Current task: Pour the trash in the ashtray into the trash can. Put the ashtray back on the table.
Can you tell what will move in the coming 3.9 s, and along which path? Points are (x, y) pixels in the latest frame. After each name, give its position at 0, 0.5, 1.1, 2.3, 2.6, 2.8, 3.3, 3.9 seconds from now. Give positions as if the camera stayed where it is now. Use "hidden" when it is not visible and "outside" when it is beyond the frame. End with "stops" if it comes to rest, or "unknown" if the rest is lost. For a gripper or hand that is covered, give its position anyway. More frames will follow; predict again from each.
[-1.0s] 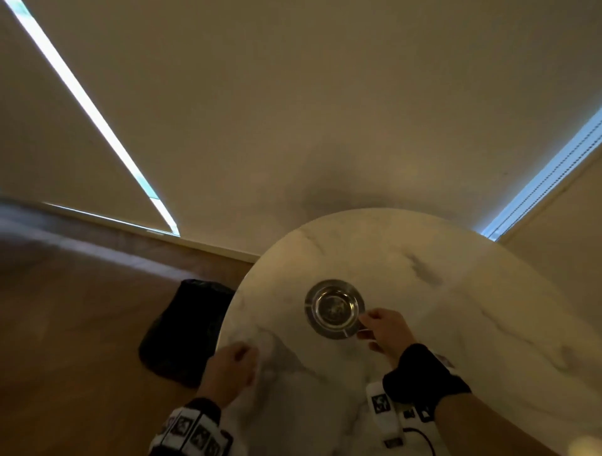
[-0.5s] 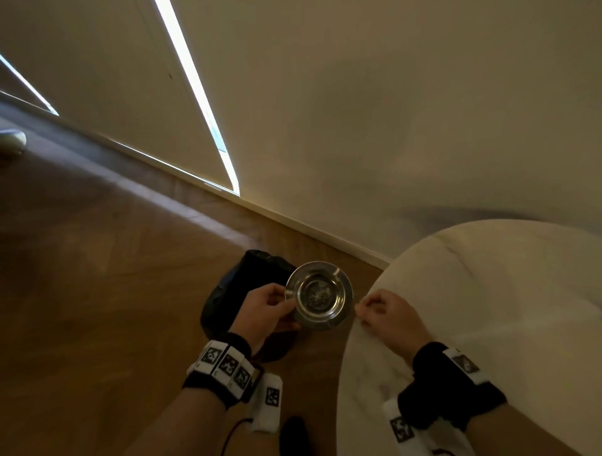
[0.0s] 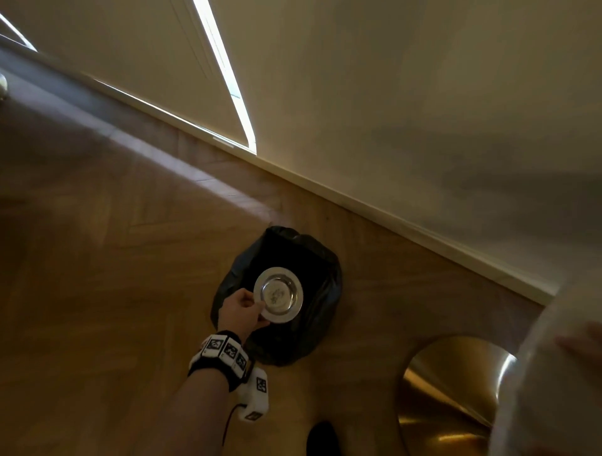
round metal ashtray: hidden hidden hidden hidden hidden (408, 386) outside outside

